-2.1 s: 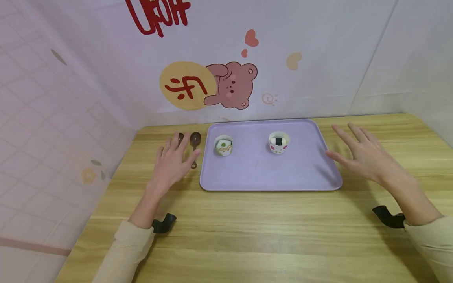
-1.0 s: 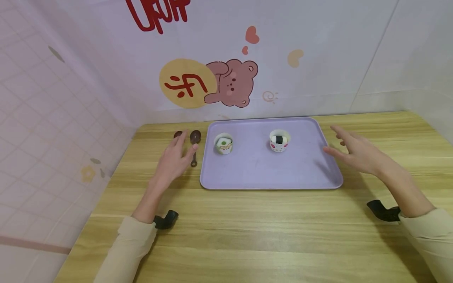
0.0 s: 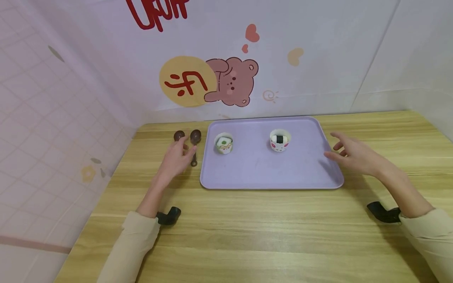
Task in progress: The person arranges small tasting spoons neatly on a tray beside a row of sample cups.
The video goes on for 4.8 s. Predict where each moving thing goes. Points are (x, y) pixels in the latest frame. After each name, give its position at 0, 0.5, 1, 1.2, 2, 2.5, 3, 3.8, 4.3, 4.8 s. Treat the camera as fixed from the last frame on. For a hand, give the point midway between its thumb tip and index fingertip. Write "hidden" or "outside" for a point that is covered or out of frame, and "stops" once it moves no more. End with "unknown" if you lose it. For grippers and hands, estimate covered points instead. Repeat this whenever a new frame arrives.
brown plastic spoon: (195, 145) (195, 145) (195, 145) (195, 145) (195, 145) (196, 145) (197, 146) (196, 142) (197, 139) (200, 137)
left hand: (192, 141) (192, 145) (193, 150) (193, 151) (194, 150) (195, 150) (195, 150) (195, 145) (197, 143) (200, 141)
right hand: (330, 144) (329, 143) (330, 144) (330, 146) (331, 153) stops

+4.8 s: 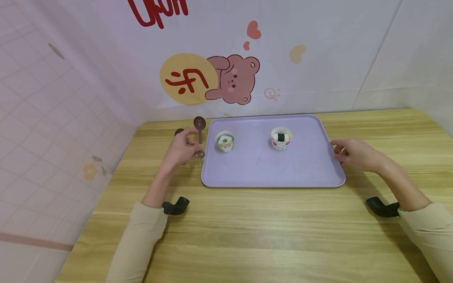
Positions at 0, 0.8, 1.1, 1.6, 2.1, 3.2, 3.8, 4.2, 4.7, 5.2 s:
brown plastic spoon: (200, 134) (207, 130) (210, 128) (215, 127) (221, 126) (231, 125) (238, 126) (243, 128) (248, 130) (252, 132)
left hand: (201, 139) (207, 135) (211, 133) (216, 131) (222, 131) (232, 130) (239, 131) (243, 132) (249, 134) (252, 136)

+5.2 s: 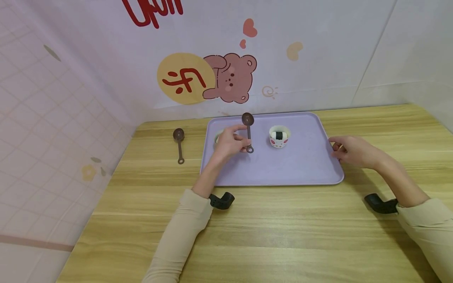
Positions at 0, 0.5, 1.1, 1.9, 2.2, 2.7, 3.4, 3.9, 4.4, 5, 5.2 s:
brown plastic spoon: (249, 130) (250, 134) (251, 136) stops
left hand: (250, 135) (252, 138) (253, 140) (255, 143) (254, 143) (253, 144) (251, 142) (252, 140) (252, 138) (251, 136) (247, 136)

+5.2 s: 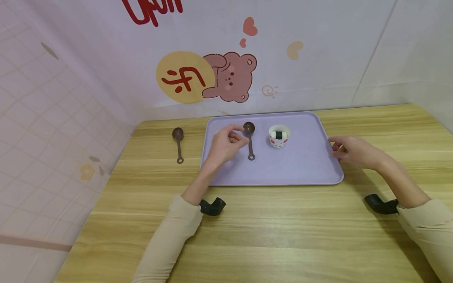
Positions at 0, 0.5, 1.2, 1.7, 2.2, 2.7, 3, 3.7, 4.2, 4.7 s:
left hand: (247, 135) (240, 134) (227, 134) (218, 135) (209, 137) (203, 137) (200, 135) (190, 133) (182, 133) (176, 135)

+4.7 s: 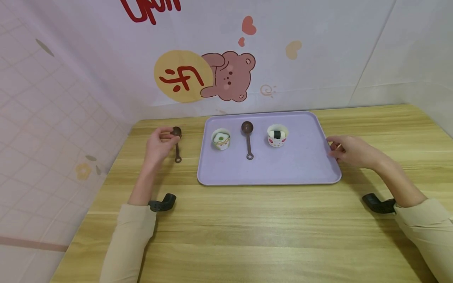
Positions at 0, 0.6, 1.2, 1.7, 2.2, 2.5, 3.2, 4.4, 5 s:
brown plastic spoon: (177, 144) (177, 144) (177, 144) (177, 143) (178, 142) (178, 142) (176, 140) (181, 132) (189, 127)
left hand: (174, 134) (172, 137) (172, 142) (175, 145) (177, 145) (177, 145) (175, 143) (182, 135) (190, 132)

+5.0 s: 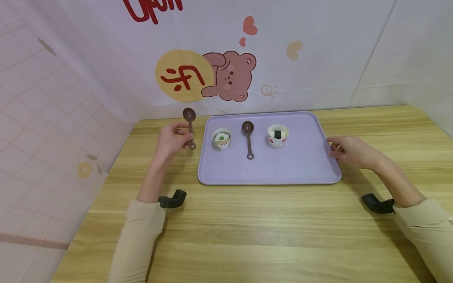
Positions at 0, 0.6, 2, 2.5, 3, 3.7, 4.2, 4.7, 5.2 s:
brown plastic spoon: (190, 127) (196, 124) (213, 115) (220, 112) (230, 110) (241, 108) (248, 108) (258, 108) (270, 110)
left hand: (191, 131) (198, 128) (213, 120) (221, 116) (231, 115) (243, 113) (249, 113) (259, 114) (271, 116)

